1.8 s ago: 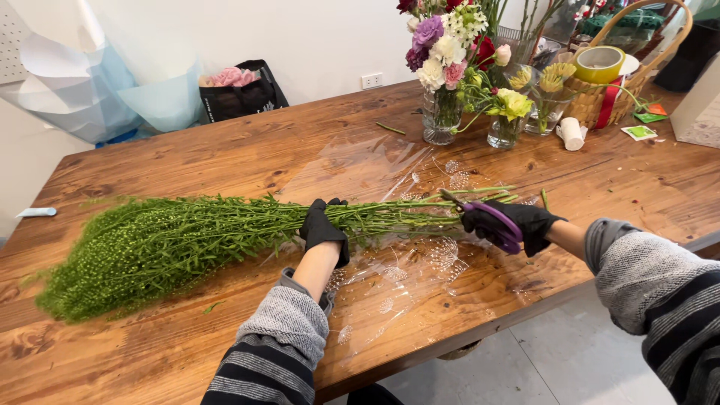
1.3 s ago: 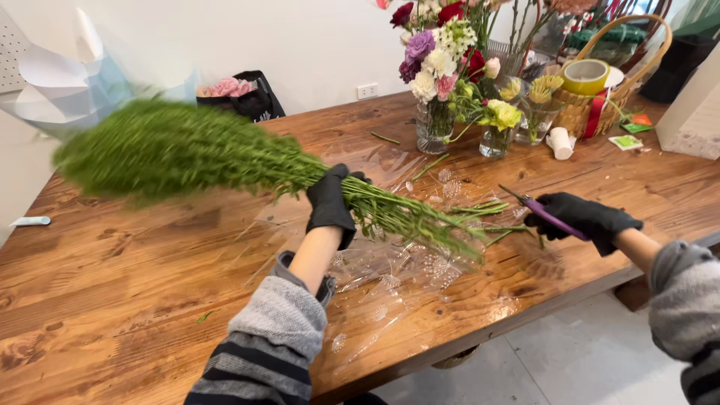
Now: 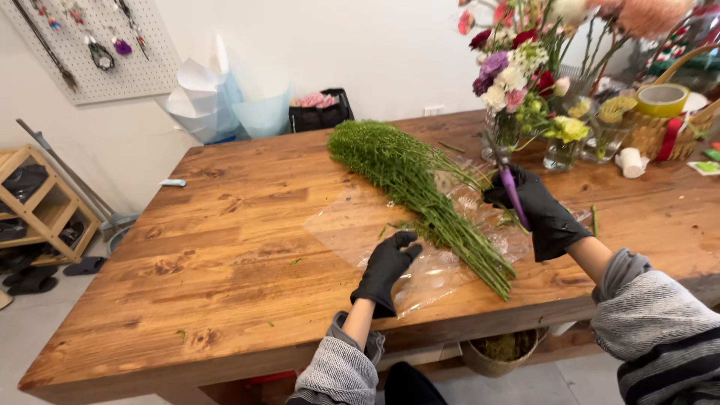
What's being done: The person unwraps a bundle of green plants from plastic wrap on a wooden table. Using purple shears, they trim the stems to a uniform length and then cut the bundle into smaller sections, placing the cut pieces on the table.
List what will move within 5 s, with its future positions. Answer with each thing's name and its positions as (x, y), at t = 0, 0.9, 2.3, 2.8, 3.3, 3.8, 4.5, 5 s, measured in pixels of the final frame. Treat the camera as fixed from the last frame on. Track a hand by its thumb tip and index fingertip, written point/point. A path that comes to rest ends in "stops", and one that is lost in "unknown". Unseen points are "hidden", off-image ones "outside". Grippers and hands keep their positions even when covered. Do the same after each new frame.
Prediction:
purple-handled shears: (507, 183) (442, 276) (527, 239) (504, 226) (495, 230) (459, 233) (463, 234) (450, 240)
thin green sprig: hidden hidden hidden (378, 149) (344, 101) (395, 166) (322, 194) (297, 197)
left hand: (428, 246)/(422, 236) (427, 223)/(418, 222) (207, 164)/(220, 139) (408, 204)/(407, 200) (423, 167)/(421, 168) (382, 185)/(384, 189) (359, 193)/(368, 180) (339, 198)/(350, 180)
right hand: (479, 196)/(487, 167) (443, 281)/(433, 256) (509, 238)/(503, 223) (491, 225)/(482, 219) (476, 227)/(474, 224) (444, 215)/(437, 231) (443, 243)/(442, 251) (439, 242)/(440, 236)

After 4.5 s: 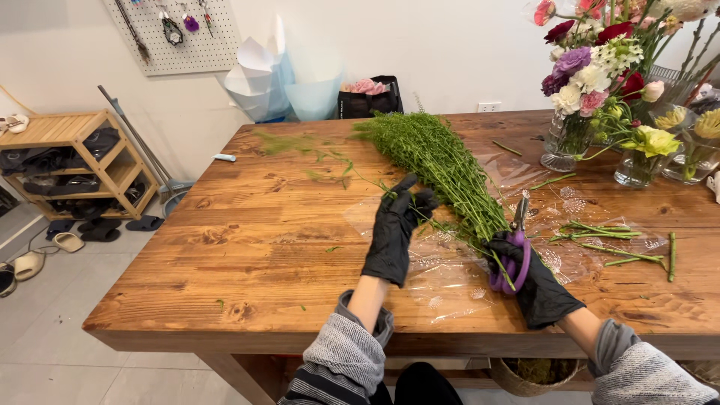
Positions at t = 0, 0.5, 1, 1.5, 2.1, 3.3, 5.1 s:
purple-handled shears: (515, 244) (500, 249) (500, 255) (529, 263) (519, 277) (504, 273) (468, 288)
thin green sprig: (371, 186) (341, 187) (341, 187) (353, 224) (341, 201) (304, 249) (304, 249)
thin green sprig: hidden hidden hidden hidden hidden (411, 207) (398, 191)
left hand: (410, 189)/(420, 176) (389, 192)/(402, 174) (392, 192)/(404, 185) (395, 219)/(404, 220) (386, 208)/(395, 212) (456, 196)/(466, 199) (432, 182)/(451, 192)
right hand: (491, 251)/(489, 259) (488, 249)/(489, 243) (492, 270)/(497, 240) (525, 273)/(521, 254) (511, 282)/(508, 261) (503, 283)/(496, 257) (472, 296)/(455, 266)

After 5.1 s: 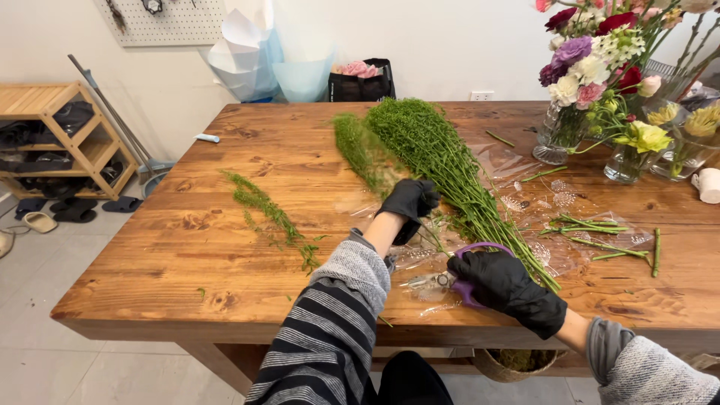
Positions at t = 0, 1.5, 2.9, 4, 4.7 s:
purple-handled shears: (456, 279) (479, 246) (490, 259) (492, 225) (581, 195)
thin green sprig: (388, 180) (298, 51) (276, 219) hidden hidden
thin green sprig: hidden (403, 198) (396, 186) (258, 113) (60, 147)
left hand: (424, 171)/(443, 182) (363, 103)/(359, 99) (446, 200)/(443, 199) (182, 114)/(176, 91) outside
right hand: (459, 288)/(444, 258) (470, 264)/(471, 233) (486, 268)/(484, 246) (479, 238)/(481, 220) (569, 199)/(571, 191)

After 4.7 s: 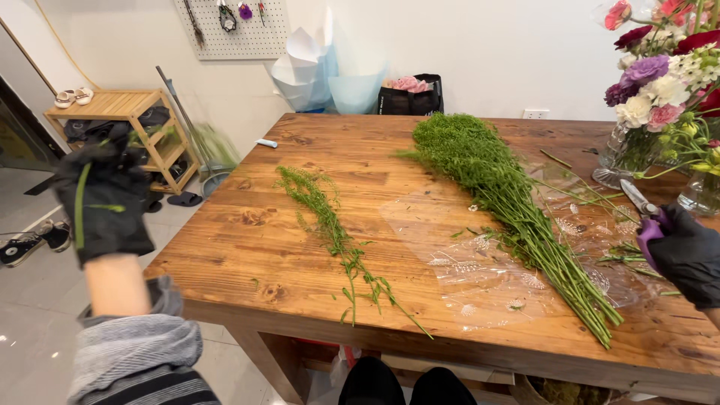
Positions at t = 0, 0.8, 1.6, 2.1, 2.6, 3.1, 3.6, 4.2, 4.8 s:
purple-handled shears: (649, 220) (542, 255) (534, 286) (517, 280) (594, 250) (560, 261) (533, 273) (525, 279) (500, 269)
thin green sprig: hidden (439, 179) (420, 172) (393, 167) (329, 217) (336, 217) hidden hidden hidden
thin green sprig: hidden hidden hidden hidden (448, 195) (454, 204) (468, 217) (433, 154) (340, 218)
left hand: (95, 154)/(107, 158) (514, 228)/(510, 228) (474, 186)/(485, 190) (468, 189)/(474, 188) (363, 257)/(340, 272) (486, 213)/(479, 229) (488, 213)/(483, 214) (468, 194)/(467, 188) (406, 253)/(398, 263)
right hand: (634, 224)/(637, 216) (512, 264)/(515, 247) (528, 276)/(539, 257) (509, 266)/(523, 257) (588, 252)/(598, 259) (528, 279)/(533, 255) (541, 290)/(541, 264) (531, 283)/(531, 263) (495, 283)/(496, 262)

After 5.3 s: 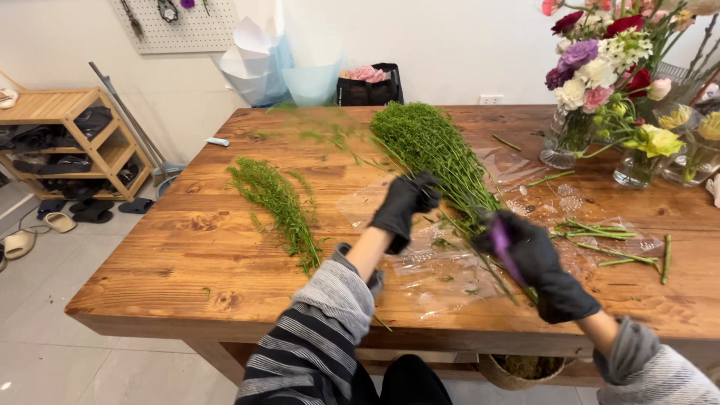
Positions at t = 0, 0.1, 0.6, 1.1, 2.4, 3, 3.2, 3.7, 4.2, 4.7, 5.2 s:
purple-handled shears: (499, 240) (530, 225) (483, 282) (496, 266) (525, 270) (497, 298) (503, 301) (503, 292) (531, 251) (531, 241) (545, 230)
large bundle of green plants: (444, 172) (444, 172) (444, 172) (444, 172) (444, 172) (444, 172) (444, 172) (444, 172) (444, 172) (444, 172) (479, 183)
thin green sprig: (377, 163) (368, 163) (353, 166) (350, 166) hidden hidden hidden hidden hidden hidden hidden
thin green sprig: hidden hidden hidden hidden (387, 185) (379, 178) (374, 180) (347, 175) (290, 213) (287, 211) hidden
left hand: (438, 172)/(444, 178) (422, 162)/(431, 171) (409, 162)/(424, 173) (409, 164)/(425, 176) (443, 200)/(457, 209) (435, 189)/(453, 197) (427, 184)/(445, 193) (411, 181)/(427, 195) (325, 245)/(301, 260) (487, 244)/(475, 252) (511, 195)/(501, 210)
right hand: (489, 234)/(488, 218) (499, 224)/(500, 215) (501, 239)/(493, 242) (483, 264)/(484, 253) (511, 284)/(517, 269) (496, 290)/(503, 278) (501, 293)/(508, 280) (503, 290)/(511, 279) (502, 260)/(512, 237) (499, 256)/(506, 235) (518, 241)/(526, 228)

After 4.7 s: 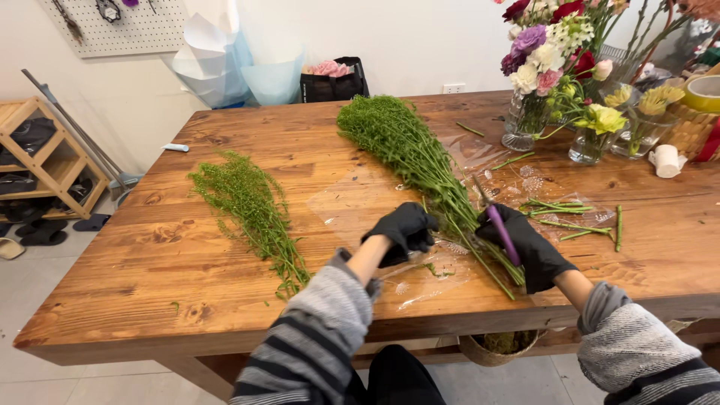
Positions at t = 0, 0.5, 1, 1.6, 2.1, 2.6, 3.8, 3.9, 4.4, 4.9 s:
purple-handled shears: (496, 222) (509, 210) (510, 211) (505, 215) (478, 255) (501, 253) (481, 248) (488, 241) (487, 240) (475, 250)
large bundle of green plants: (422, 169) (443, 170) (436, 158) (457, 164) stops
thin green sprig: hidden hidden (320, 39) (356, 97) (407, 198) (388, 201) (324, 124) (306, 151) (312, 215) (312, 215)
thin green sprig: hidden hidden hidden hidden hidden hidden (381, 188) (384, 171) (396, 173) (379, 162)
left hand: (455, 229)/(445, 238) (475, 180)/(466, 195) (317, 23)/(328, 22) (410, 146)/(397, 147) (454, 227)/(435, 228) (438, 206)/(427, 208) (382, 206)/(376, 205) (365, 225)/(349, 224) (432, 185)/(424, 190) (435, 190)/(426, 200)
right hand: (468, 240)/(473, 218) (485, 224)/(492, 210) (493, 202)/(491, 209) (503, 212)/(509, 210) (450, 263)/(455, 245) (503, 267)/(501, 242) (471, 263)/(474, 236) (474, 260)/(478, 233) (471, 256)/(474, 225) (474, 257)/(474, 232)

